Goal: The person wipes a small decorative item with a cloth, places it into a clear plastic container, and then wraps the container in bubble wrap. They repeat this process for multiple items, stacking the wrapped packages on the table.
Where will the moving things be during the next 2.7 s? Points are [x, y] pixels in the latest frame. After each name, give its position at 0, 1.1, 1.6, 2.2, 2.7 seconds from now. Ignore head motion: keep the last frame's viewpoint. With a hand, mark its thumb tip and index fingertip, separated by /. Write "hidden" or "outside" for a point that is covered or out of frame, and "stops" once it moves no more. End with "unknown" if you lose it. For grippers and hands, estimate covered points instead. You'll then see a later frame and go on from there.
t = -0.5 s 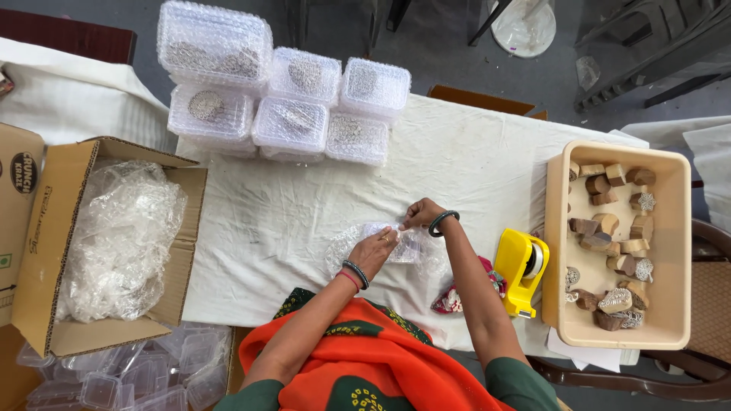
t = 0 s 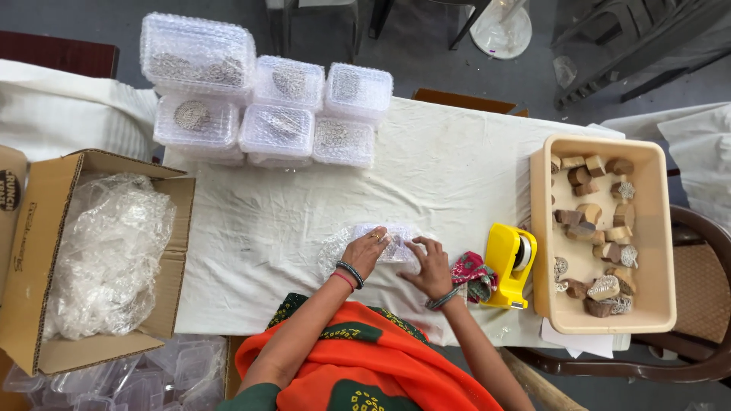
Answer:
left hand: [372, 247]/[388, 238] [388, 256]/[387, 234] stops
right hand: [400, 268]/[405, 241] [419, 239]/[411, 233] [392, 236]/[394, 231] [395, 236]/[396, 233] [399, 225]/[400, 224]

